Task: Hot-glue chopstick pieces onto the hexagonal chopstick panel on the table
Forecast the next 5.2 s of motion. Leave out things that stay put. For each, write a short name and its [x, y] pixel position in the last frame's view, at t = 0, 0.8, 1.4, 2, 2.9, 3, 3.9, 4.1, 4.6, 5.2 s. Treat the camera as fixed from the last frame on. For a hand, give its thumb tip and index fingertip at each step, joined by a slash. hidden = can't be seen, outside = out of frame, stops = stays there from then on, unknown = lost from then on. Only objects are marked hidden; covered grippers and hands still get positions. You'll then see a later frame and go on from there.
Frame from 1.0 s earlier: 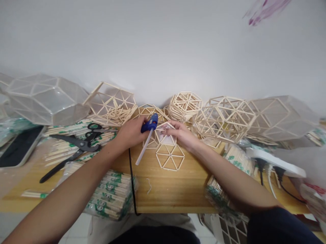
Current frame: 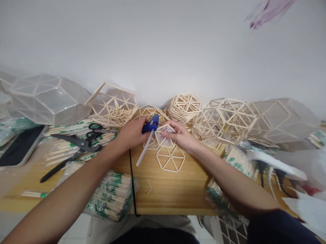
partly built hexagonal chopstick panel: [166, 136] [164, 138] [163, 138] [162, 139] [161, 141] [161, 141] [166, 135] stops
right hand: [158, 135]/[163, 130] [157, 137]/[161, 133] [157, 136]/[159, 132] [155, 137]/[160, 134] [155, 141]/[158, 138] [154, 141]/[158, 138] [163, 131]/[167, 129] [162, 131]/[166, 129] [159, 134]/[160, 126] [161, 132]/[163, 127]

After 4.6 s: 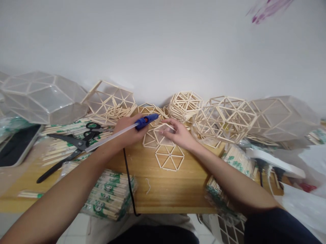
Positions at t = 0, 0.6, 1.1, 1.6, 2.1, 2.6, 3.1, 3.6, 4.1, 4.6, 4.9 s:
blue hot glue gun: [146, 121] [146, 120] [145, 120] [145, 120] [144, 120] [147, 124] [147, 124] [149, 127] stops
partly built hexagonal chopstick panel: [165, 134] [165, 134] [171, 133] [166, 135] [167, 123] [164, 125] [164, 126] [162, 129] stops
left hand: [148, 125]/[147, 119] [149, 124]/[145, 123] [148, 124]/[144, 123] [147, 123]/[143, 122] [148, 123]/[142, 125] [150, 128]/[146, 128] [151, 127]/[146, 128] [152, 131]/[150, 130] [153, 132]/[149, 131] stops
right hand: [158, 132]/[159, 124] [160, 131]/[162, 125] [170, 129]/[165, 124] [154, 143]/[150, 127] [160, 127]/[166, 126] [158, 127]/[163, 127] [159, 127]/[164, 127] [157, 132]/[161, 130] [156, 133]/[162, 131] [156, 133]/[161, 131] [160, 133]/[162, 128]

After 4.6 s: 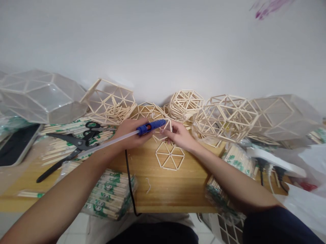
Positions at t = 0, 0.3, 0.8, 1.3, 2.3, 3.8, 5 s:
blue hot glue gun: [150, 127] [150, 127] [148, 123] [148, 124] [153, 132] [155, 135] [148, 122]
partly built hexagonal chopstick panel: [162, 129] [163, 129] [164, 127] [166, 129] [165, 135] [165, 137] [166, 125]
left hand: [153, 131]/[148, 131] [152, 130]/[147, 131] [152, 127]/[147, 127] [151, 127]/[147, 128] [156, 136]/[148, 136] [154, 139]/[152, 137] [151, 125]/[145, 126]
right hand: [156, 133]/[161, 130] [160, 133]/[162, 128] [162, 127]/[165, 120] [163, 125]/[163, 124] [161, 132]/[163, 130] [161, 137]/[165, 134] [160, 124]/[165, 123]

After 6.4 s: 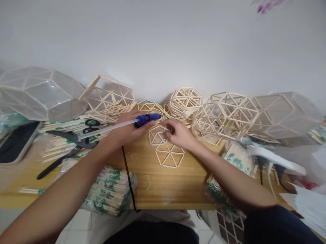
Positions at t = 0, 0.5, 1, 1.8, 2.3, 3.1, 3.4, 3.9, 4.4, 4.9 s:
blue hot glue gun: [146, 119] [147, 125] [147, 125] [145, 126] [145, 127] stops
left hand: [154, 121]/[149, 122] [156, 128]/[149, 128] [156, 127]/[148, 128] [152, 129]/[143, 131] [153, 129]/[146, 131] stops

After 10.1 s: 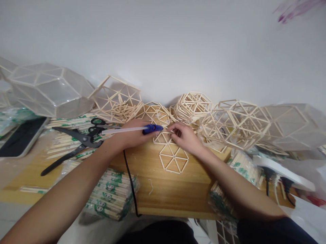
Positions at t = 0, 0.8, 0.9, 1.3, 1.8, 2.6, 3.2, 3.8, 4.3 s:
left hand: [160, 132]/[154, 133] [159, 132]/[154, 133] [159, 132]/[154, 133] [159, 132]/[153, 134] [159, 132]/[153, 134] [159, 132]/[153, 133] [157, 132]/[149, 135] [156, 133]/[152, 133] [155, 135]/[147, 137]

